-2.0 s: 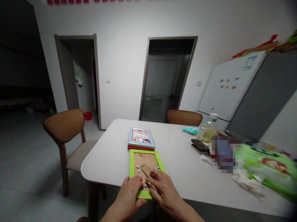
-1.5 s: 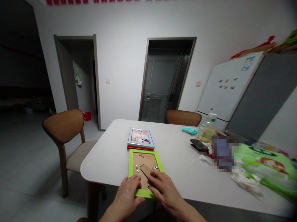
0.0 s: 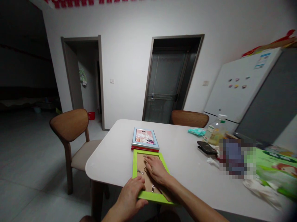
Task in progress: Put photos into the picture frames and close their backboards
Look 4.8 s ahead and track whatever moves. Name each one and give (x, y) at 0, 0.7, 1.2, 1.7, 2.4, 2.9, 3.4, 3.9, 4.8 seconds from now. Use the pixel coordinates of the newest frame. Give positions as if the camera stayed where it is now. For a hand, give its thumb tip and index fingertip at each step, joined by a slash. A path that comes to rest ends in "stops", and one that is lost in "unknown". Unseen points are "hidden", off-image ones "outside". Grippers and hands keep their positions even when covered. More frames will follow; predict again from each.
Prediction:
green picture frame: (149, 175) (150, 175) (155, 172) (182, 154) (196, 172) (188, 171) (192, 172) stops
light blue picture frame: (145, 138) (145, 138) (145, 138) (145, 138) (145, 138) (145, 138) (143, 141) (152, 166) (149, 175)
brown backboard with stand: hidden hidden hidden hidden hidden hidden hidden (151, 165) (149, 174)
left hand: (145, 205)/(147, 191) (145, 206)/(146, 184) (166, 193)/(171, 187) (174, 164)/(173, 151) (183, 189)/(181, 175) (156, 164)/(151, 156) (140, 149)/(140, 150) (154, 194)/(159, 176) (150, 203)/(153, 184)
right hand: (147, 163)/(143, 159) (147, 150)/(148, 154) (172, 160)/(168, 161) (175, 166)/(162, 164) (206, 169)/(203, 164) (179, 153)/(179, 151) (145, 155)/(144, 152) (165, 156)/(160, 150) (162, 174)/(159, 167)

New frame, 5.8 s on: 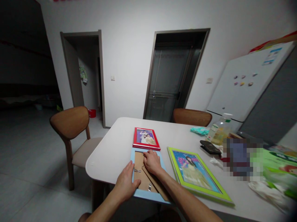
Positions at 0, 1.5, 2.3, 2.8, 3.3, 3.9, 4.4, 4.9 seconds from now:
light blue picture frame: (148, 174) (149, 174) (152, 194) (149, 174) (154, 170) (153, 171) (153, 175) (153, 175)
brown backboard with stand: (147, 174) (148, 172) (138, 167) (115, 164) (113, 164) stops
pink portrait photo with cream backing sheet: hidden hidden hidden (150, 172) (149, 162) (138, 149) (115, 165) (118, 172)
left hand: (138, 181)/(134, 164) (133, 178)/(133, 164) (123, 159)/(125, 162) (106, 160)/(105, 157) (165, 181)/(158, 158) (138, 160)/(142, 150) (105, 164)/(101, 158) (110, 174)/(109, 178)
right hand: (145, 156)/(143, 154) (149, 177)/(146, 169) (145, 161)/(144, 155) (164, 168)/(162, 158) (161, 157)/(163, 146) (160, 160)/(164, 150) (166, 166)/(164, 160) (162, 169)/(160, 163)

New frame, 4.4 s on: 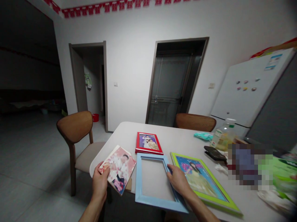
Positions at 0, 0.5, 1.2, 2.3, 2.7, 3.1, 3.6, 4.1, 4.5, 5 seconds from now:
brown backboard with stand: (129, 184) (129, 184) (129, 184) (129, 184) (129, 184) (129, 184) (129, 184) (118, 166) (155, 178) (152, 175)
pink portrait photo with cream backing sheet: (118, 169) (121, 176) (147, 168) (156, 169) (159, 170) (156, 177) (154, 178) (155, 177) hidden hidden
left hand: (108, 167)/(105, 162) (113, 177)/(113, 181) (139, 173)/(141, 175) (147, 176)/(150, 171) (144, 180)/(143, 174) (153, 208)/(150, 184) (125, 195)/(127, 173) (110, 182)/(113, 172) (150, 198)/(150, 190) (152, 207)/(148, 193)
right hand: (170, 172)/(167, 165) (165, 175)/(163, 168) (154, 164)/(149, 163) (158, 160)/(148, 161) unknown

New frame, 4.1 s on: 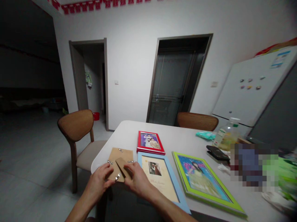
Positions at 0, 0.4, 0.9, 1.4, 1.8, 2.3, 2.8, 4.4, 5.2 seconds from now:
light blue picture frame: (159, 179) (159, 179) (155, 177) (155, 178) (155, 177) (156, 177) (156, 179) (188, 165) (204, 177)
brown backboard with stand: (120, 165) (157, 177) (155, 175) (155, 176) (155, 175) (154, 173) (155, 176) hidden hidden
pink portrait photo with cream backing sheet: (158, 177) hidden hidden hidden hidden hidden hidden (189, 162) (204, 176)
left hand: (113, 181)/(115, 171) (153, 197)/(153, 189) (155, 207)/(151, 192) (155, 207)/(152, 191) (155, 209)/(151, 193) (154, 209)/(149, 195) (154, 210)/(149, 195) (179, 168)/(169, 156) (154, 164)/(149, 157)
right hand: (128, 180)/(124, 168) (173, 193)/(164, 185) (163, 189)/(158, 186) (160, 207)/(154, 193) (166, 174)/(166, 177) (151, 174)/(149, 174) (147, 168)/(145, 170) (203, 167)/(199, 161) (161, 155)/(160, 148)

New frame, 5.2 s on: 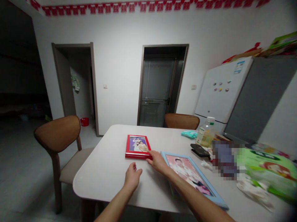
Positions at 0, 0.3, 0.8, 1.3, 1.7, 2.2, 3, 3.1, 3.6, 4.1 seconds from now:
red picture frame: (138, 146) (137, 147) (136, 156) (139, 182) (140, 186) stops
brown backboard with stand: hidden hidden hidden (139, 179) (139, 184) (139, 183) (137, 181) (138, 180) (139, 182) (139, 186)
purple wedding photo with cream backing sheet: (138, 144) (137, 146) (137, 155) hidden hidden hidden hidden hidden hidden hidden
left hand: (141, 170)/(137, 162) (132, 162)/(129, 161) (130, 161)/(129, 160) (153, 204)/(160, 189) (157, 217)/(164, 207) outside/(136, 191) outside/(135, 197) stops
right hand: (149, 159)/(147, 151) (135, 158)/(134, 157) (133, 172)/(131, 165) unknown

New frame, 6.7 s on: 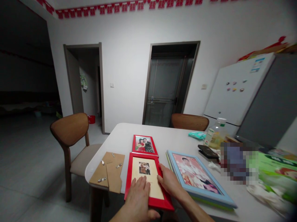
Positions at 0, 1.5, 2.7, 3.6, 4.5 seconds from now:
brown backboard with stand: (109, 171) (109, 171) (109, 171) (109, 171) (143, 175)
purple wedding photo with cream backing sheet: (146, 176) (129, 174) (154, 177) (147, 177) (155, 166)
left hand: (161, 218)/(151, 183) (115, 180)/(118, 171) (139, 188)/(138, 171) (125, 201)/(126, 175) (141, 195)/(138, 178)
right hand: (160, 175)/(157, 165) (161, 173)/(160, 169) (163, 171)/(158, 162) (147, 168)/(146, 162) (156, 190)/(149, 177)

